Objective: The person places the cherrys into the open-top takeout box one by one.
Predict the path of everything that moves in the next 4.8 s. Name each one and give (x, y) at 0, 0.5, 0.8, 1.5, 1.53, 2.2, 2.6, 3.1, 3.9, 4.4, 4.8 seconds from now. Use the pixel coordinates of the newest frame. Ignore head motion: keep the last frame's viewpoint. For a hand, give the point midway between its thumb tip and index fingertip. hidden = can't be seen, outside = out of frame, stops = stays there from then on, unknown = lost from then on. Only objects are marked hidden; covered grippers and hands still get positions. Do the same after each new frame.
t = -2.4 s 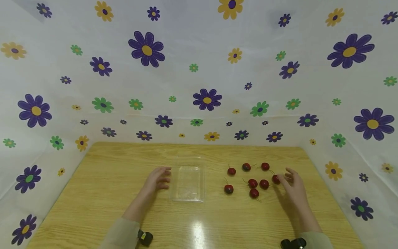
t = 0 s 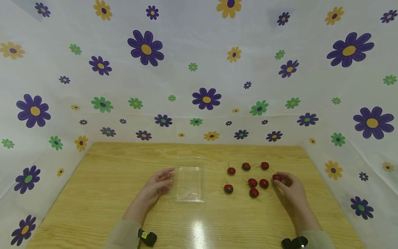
red cherry: (277, 178) (271, 174) (266, 172) (247, 170) (245, 170) (222, 173) (210, 177) (197, 183) (193, 190) (196, 195) (196, 195)
right hand: (274, 175) (269, 172) (264, 170) (245, 168) (244, 168) (222, 170) (210, 174) (197, 181) (194, 188) stops

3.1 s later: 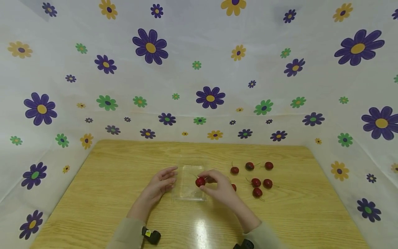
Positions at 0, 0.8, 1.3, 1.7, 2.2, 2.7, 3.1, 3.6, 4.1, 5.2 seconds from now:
red cherry: (200, 182) (196, 189) (199, 194) stops
right hand: (200, 180) (197, 187) (196, 187) (198, 184) (209, 175) (224, 170) (238, 166) (250, 163) (262, 161) (274, 161)

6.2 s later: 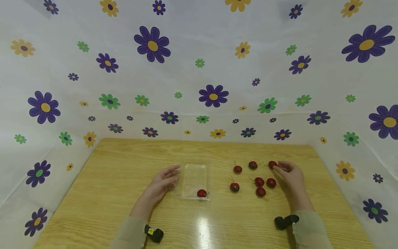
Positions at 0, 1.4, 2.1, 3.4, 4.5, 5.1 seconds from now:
red cherry: (272, 165) (272, 165) (272, 165) (257, 161) (236, 163) (224, 166)
right hand: (274, 164) (272, 164) (272, 164) (258, 158) (236, 162) (225, 166)

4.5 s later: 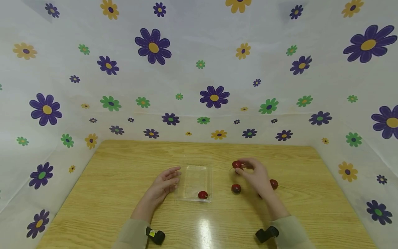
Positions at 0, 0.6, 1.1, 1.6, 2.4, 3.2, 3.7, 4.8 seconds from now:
red cherry: (237, 165) (225, 168) (216, 172) (208, 177) (200, 185) (188, 188) stops
right hand: (237, 163) (226, 167) (217, 171) (208, 176) (200, 184) (200, 187) (201, 184) (220, 175)

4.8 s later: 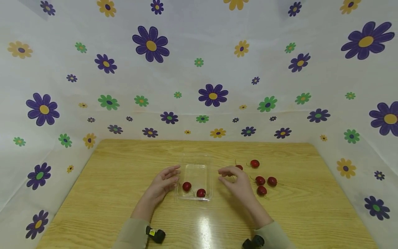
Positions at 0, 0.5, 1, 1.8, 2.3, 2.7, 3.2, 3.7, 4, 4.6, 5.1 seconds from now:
right hand: (219, 173) (227, 173) (236, 171) (251, 170) (260, 171) (265, 172) (271, 173) (272, 175) (271, 176) stops

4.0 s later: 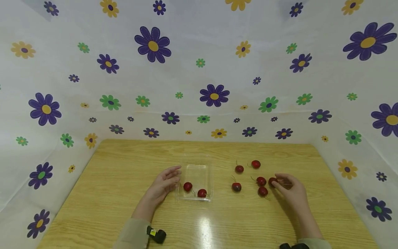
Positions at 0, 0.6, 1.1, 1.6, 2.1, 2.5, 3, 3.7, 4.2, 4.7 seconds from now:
red cherry: (273, 182) (273, 182) (273, 181) (271, 178) (266, 177) (261, 175) (249, 172) (235, 170) (226, 171) (214, 173)
right hand: (273, 176) (271, 179) (271, 178) (270, 175) (266, 173) (260, 171) (250, 170) (235, 167) (227, 169) (215, 172)

